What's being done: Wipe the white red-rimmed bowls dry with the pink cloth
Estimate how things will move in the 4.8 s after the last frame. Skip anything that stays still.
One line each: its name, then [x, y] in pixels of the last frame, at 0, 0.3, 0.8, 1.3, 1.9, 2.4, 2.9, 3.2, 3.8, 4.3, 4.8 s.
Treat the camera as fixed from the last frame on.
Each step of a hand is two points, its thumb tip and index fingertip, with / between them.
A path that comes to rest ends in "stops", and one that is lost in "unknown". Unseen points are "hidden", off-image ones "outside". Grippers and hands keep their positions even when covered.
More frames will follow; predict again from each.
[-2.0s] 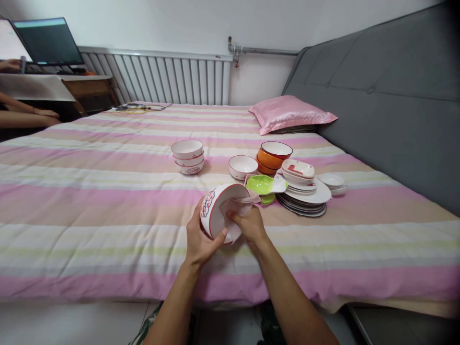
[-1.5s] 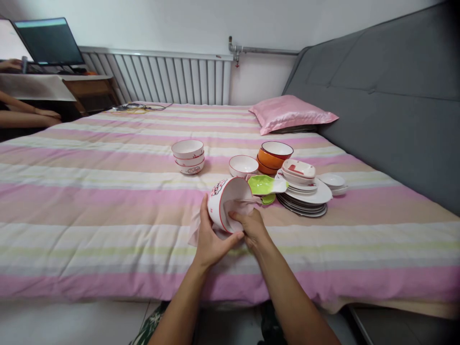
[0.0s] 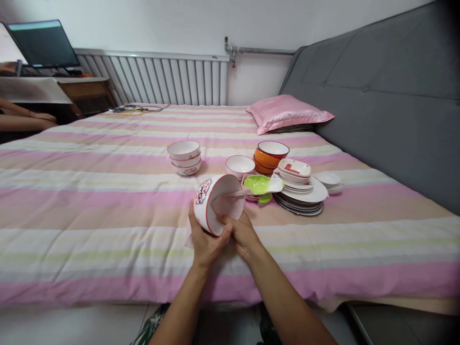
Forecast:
white red-rimmed bowl: [216, 203] [218, 204] [218, 207] [217, 210] [215, 217] [216, 218] [217, 204] [217, 205] [218, 209] [217, 213] [217, 218]
left hand: [229, 223]/[194, 199] [230, 224]/[196, 197] [224, 225]/[198, 197] [220, 226]/[199, 197] [210, 225]/[203, 205] [204, 221]/[202, 199] [224, 218]/[205, 200] [220, 218]/[203, 200] [219, 225]/[205, 199] [215, 226]/[204, 199] [210, 223]/[206, 201]

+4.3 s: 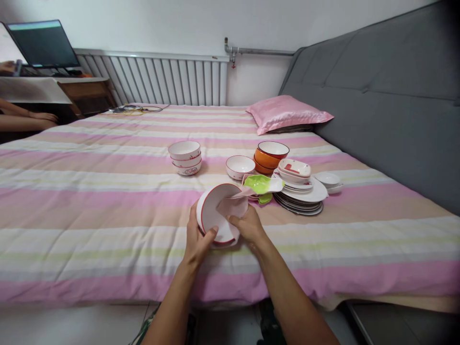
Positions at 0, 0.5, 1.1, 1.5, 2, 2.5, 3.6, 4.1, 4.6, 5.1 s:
white red-rimmed bowl: [218, 213] [218, 218] [222, 207] [220, 204] [220, 206] [220, 209] [221, 203] [215, 206] [219, 209] [220, 213]
pink cloth: [234, 208] [232, 211] [235, 208] [233, 208] [233, 208] [235, 207] [236, 208] [228, 213] [231, 215] [231, 219]
left hand: [217, 225]/[205, 199] [212, 222]/[207, 201] [212, 227]/[202, 196] [227, 219]/[206, 198] [222, 224]/[205, 199] [220, 227]/[205, 199] [229, 226]/[208, 199] [219, 220]/[205, 205] [222, 225]/[208, 202] [220, 227]/[211, 205]

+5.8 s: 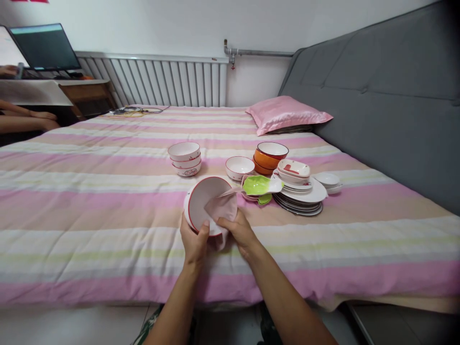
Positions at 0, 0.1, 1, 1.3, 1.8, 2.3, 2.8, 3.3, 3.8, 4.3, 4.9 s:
white red-rimmed bowl: [209, 205] [207, 204] [205, 205] [203, 205] [207, 206] [212, 209] [215, 214] [216, 218] [216, 217] [216, 204] [216, 211]
pink cloth: [224, 208] [222, 208] [219, 208] [216, 210] [221, 209] [228, 205] [233, 206] [234, 206] [235, 206] [232, 212] [233, 213]
left hand: [207, 219]/[198, 209] [207, 219]/[195, 208] [214, 221]/[191, 208] [213, 221]/[185, 207] [218, 223]/[190, 208] [218, 224]/[195, 206] [212, 224]/[201, 205] [209, 221]/[209, 206] [205, 219]/[204, 200] [219, 216]/[201, 198] [214, 222]/[200, 199]
right hand: [214, 217]/[217, 203] [213, 217]/[214, 204] [210, 217]/[211, 210] [207, 224]/[209, 214] [212, 225]/[211, 213] [221, 216]/[221, 200] [224, 213]/[226, 198] [228, 215]/[228, 203] [229, 214]/[228, 208] [225, 213]/[225, 207] [227, 210]/[225, 202]

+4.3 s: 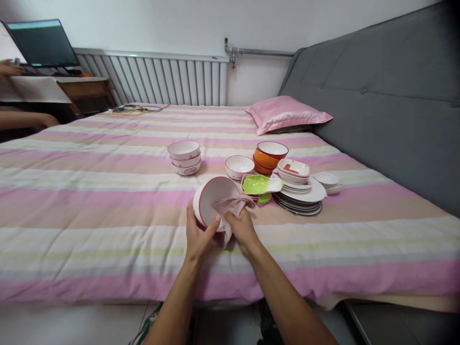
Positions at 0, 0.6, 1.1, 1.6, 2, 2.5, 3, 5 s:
white red-rimmed bowl: [216, 203] [216, 210] [214, 217] [217, 214] [220, 200] [217, 202] [217, 208] [217, 203]
left hand: [219, 214]/[201, 197] [214, 221]/[200, 198] [207, 219]/[202, 199] [197, 220]/[201, 198] [228, 224]/[204, 194] [220, 216]/[197, 193] [216, 220]/[198, 194] [222, 215]/[201, 194]

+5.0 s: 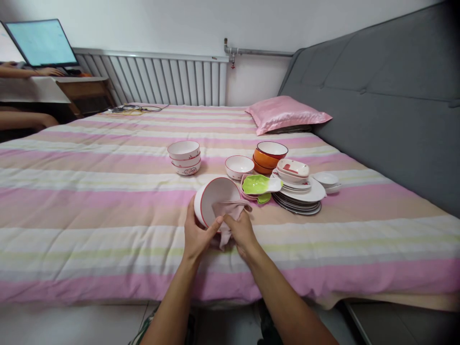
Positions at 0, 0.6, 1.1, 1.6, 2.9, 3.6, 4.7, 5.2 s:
white red-rimmed bowl: [216, 203] [216, 211] [213, 220] [218, 213] [216, 211] [214, 224] [217, 203] [217, 208]
pink cloth: [228, 216] [231, 217] [231, 221] [231, 217] [230, 219] [232, 224] [226, 218] [228, 220]
left hand: [222, 215]/[201, 194] [213, 219]/[203, 197] [206, 220]/[205, 201] [200, 221]/[201, 196] [213, 223]/[202, 197] [207, 226]/[208, 204] [219, 219]/[203, 197] [216, 224]/[207, 205]

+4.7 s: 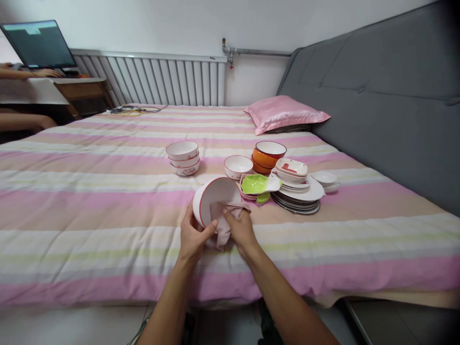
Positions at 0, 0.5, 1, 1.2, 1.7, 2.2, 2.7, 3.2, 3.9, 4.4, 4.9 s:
white red-rimmed bowl: [216, 203] [215, 208] [216, 213] [215, 215] [212, 214] [208, 213] [207, 215] [214, 224] [214, 220] stops
pink cloth: [225, 218] [227, 221] [230, 221] [231, 220] [234, 215] [239, 221] [242, 222] [245, 221] [241, 222] [237, 229] [236, 229]
left hand: [217, 219]/[202, 197] [214, 224]/[206, 205] [211, 226]/[207, 208] [212, 225]/[208, 209] [201, 215]/[204, 214] [195, 213]/[198, 216] [193, 213]/[195, 216] [206, 221]/[203, 205] [213, 226]/[202, 202] stops
right hand: [224, 209]/[224, 205] [225, 208]/[224, 203] [228, 208]/[225, 202] [229, 208]/[226, 201] [236, 202]/[234, 197] [252, 196]/[251, 196] [251, 196]/[255, 195] [252, 194]/[256, 194] [249, 194]/[252, 195] [240, 197]/[234, 197] [240, 203]/[229, 194]

